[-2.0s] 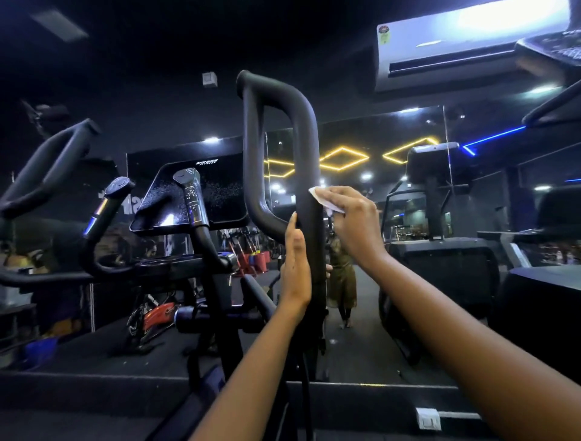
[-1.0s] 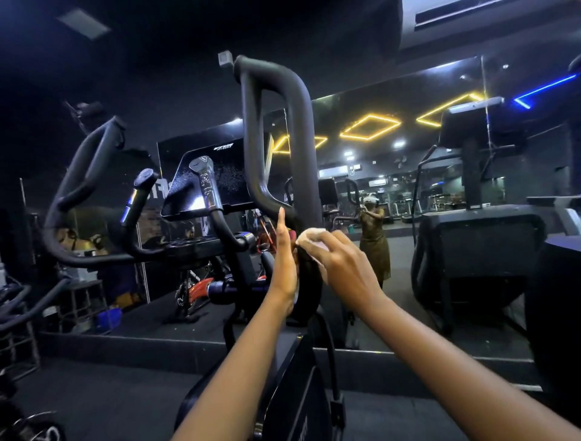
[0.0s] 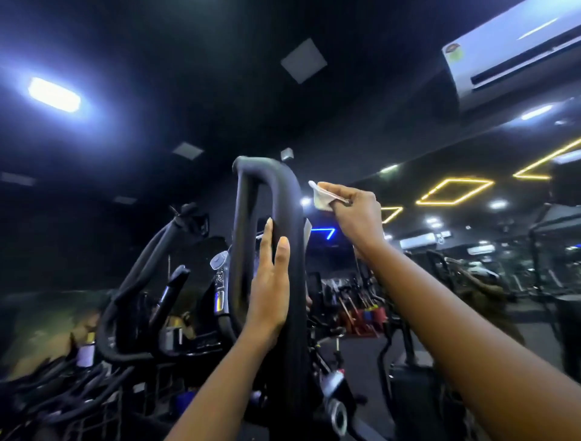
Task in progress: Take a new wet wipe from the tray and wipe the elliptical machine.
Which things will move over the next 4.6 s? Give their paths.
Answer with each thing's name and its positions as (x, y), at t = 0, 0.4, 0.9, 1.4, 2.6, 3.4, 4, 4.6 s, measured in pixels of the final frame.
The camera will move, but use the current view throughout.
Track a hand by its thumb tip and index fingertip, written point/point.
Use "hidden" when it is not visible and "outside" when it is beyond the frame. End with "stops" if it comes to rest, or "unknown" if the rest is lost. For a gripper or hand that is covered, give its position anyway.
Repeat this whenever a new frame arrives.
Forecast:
white wet wipe: (324, 195) (303, 180) (302, 277) (314, 376) (314, 335) outside (233, 347) (243, 272)
left hand: (286, 235)/(274, 212) (290, 238)/(277, 211) (295, 243)/(283, 221) (295, 346)/(275, 302) (283, 375)/(261, 327) (288, 428)/(261, 366) (194, 380)/(195, 357) (219, 293)/(244, 283)
right hand: (335, 204)/(319, 182) (308, 197)/(295, 171) (316, 298)/(303, 274) (337, 390)/(314, 362) (312, 349)/(315, 312) outside/(316, 431) (242, 348)/(235, 327) (250, 277)/(247, 271)

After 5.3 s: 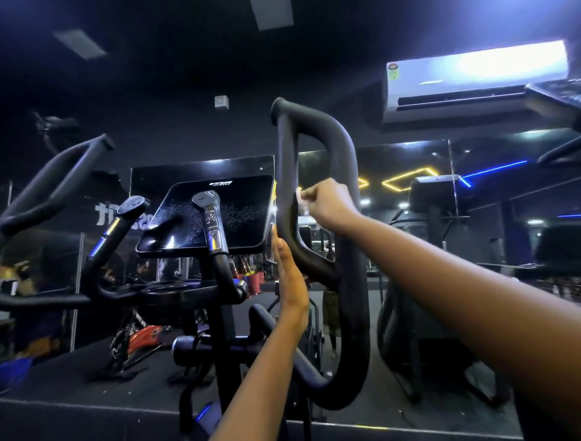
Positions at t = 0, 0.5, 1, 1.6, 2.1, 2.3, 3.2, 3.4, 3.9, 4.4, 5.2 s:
white wet wipe: (301, 200) (311, 248) (291, 142) (291, 150) (284, 176) (279, 130) (348, 192) (346, 219) (339, 190) (336, 252) (323, 235)
left hand: (287, 242)/(275, 220) (278, 236)/(273, 216) (273, 176)/(274, 169) (272, 174)/(275, 170) (276, 177)/(276, 168) (277, 179)/(274, 170) (289, 184)/(273, 170) (287, 187)/(273, 172) (287, 197)/(272, 180) (297, 217)/(275, 196) (292, 216)/(273, 196)
right hand: (308, 203)/(304, 207) (323, 249)/(316, 255) (300, 151)/(289, 139) (306, 160)/(286, 149) (299, 190)/(277, 188) (291, 144)/(275, 144) (362, 226)/(343, 198) (362, 241)/(339, 217) (359, 218)/(347, 208) (335, 268)/(325, 259) (329, 243)/(315, 239)

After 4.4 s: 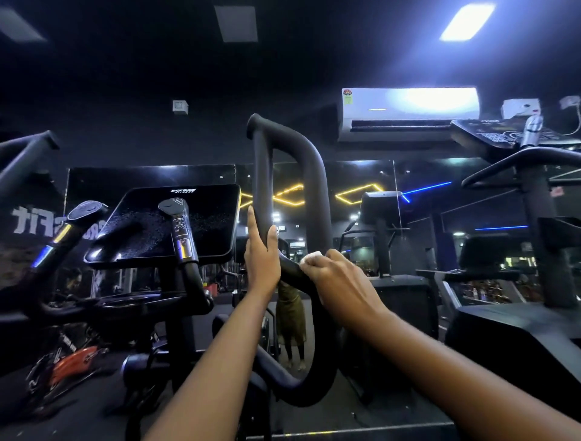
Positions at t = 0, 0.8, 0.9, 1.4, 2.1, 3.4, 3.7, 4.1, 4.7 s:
white wet wipe: (310, 259) (298, 243) (290, 259) (289, 287) (205, 287) (188, 239) (189, 203) (184, 229) (160, 214)
left hand: (274, 226)/(251, 206) (268, 226)/(249, 207) (268, 226)/(250, 207) (264, 258)/(245, 241) (149, 296)/(137, 284) (161, 236)/(162, 226) (163, 234)/(162, 224) (169, 240)/(165, 229) (166, 236)/(163, 227)
right hand: (310, 274)/(301, 266) (304, 251)/(291, 248) (298, 260)/(288, 256) (298, 293)/(282, 280) (214, 283)/(200, 274) (197, 237)/(189, 230) (191, 201)/(187, 197) (193, 238)/(184, 226) (170, 218)/(158, 213)

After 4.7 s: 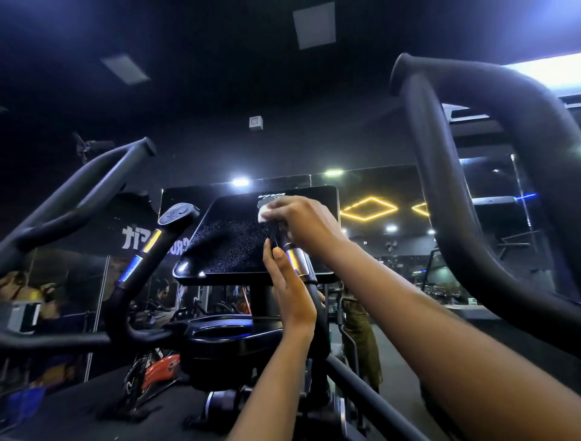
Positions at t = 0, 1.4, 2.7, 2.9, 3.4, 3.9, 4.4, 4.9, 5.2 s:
white wet wipe: (264, 214) (277, 202) (318, 278) (302, 214) (302, 259) (331, 299) outside hidden hidden
left hand: (276, 242)/(267, 231) (297, 252)/(279, 233) (295, 250)/(277, 234) (295, 248)/(280, 232) (288, 254)/(274, 234) (299, 297)/(283, 274) outside unknown
right hand: (277, 219)/(261, 213) (294, 211)/(275, 202) (330, 272)/(317, 257) (311, 216)/(300, 204) (317, 271)/(304, 259) (345, 303)/(326, 290) outside unknown

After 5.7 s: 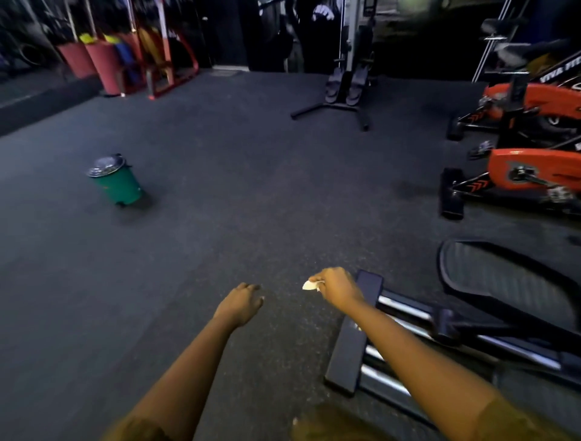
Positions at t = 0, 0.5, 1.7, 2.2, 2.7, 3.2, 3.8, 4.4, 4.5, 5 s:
white wet wipe: (310, 286) (316, 188) (525, 128) outside outside hidden hidden hidden hidden hidden
left hand: (263, 292)/(258, 281) (276, 184)/(275, 182) (501, 118)/(511, 122) outside outside outside unknown
right hand: (324, 282)/(308, 278) (323, 187)/(316, 186) (525, 128)/(529, 129) outside outside unknown

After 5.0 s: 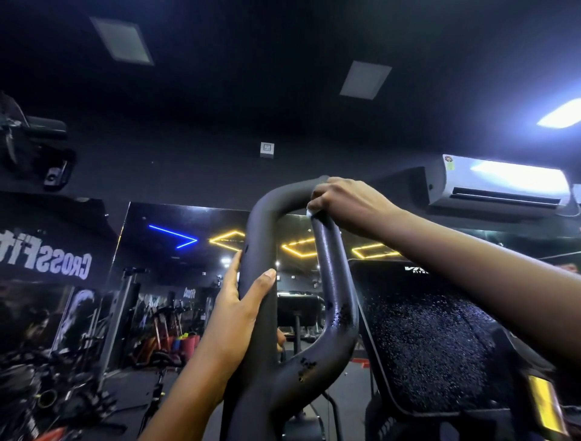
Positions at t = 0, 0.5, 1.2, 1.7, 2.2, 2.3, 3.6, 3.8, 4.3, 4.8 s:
white wet wipe: (311, 210) (326, 232) (347, 295) (326, 286) (313, 341) (342, 316) (324, 224) (325, 190) (292, 184) (318, 173)
left hand: (274, 273)/(248, 240) (273, 272)/(248, 241) (272, 272)/(248, 243) (272, 272)/(248, 245) (269, 270)/(244, 244) (269, 271)/(244, 245) (266, 259)/(244, 241) (269, 223)/(250, 213) (267, 220)/(252, 210) (267, 218)/(251, 208)
right hand: (315, 206)/(304, 204) (343, 239)/(323, 229) (361, 332)/(351, 298) (341, 309)/(323, 285) (333, 343)/(314, 312) (350, 320)/(336, 284) (333, 223)/(325, 206) (336, 189)/(329, 180) (305, 185)/(296, 177) (330, 176)/(317, 176)

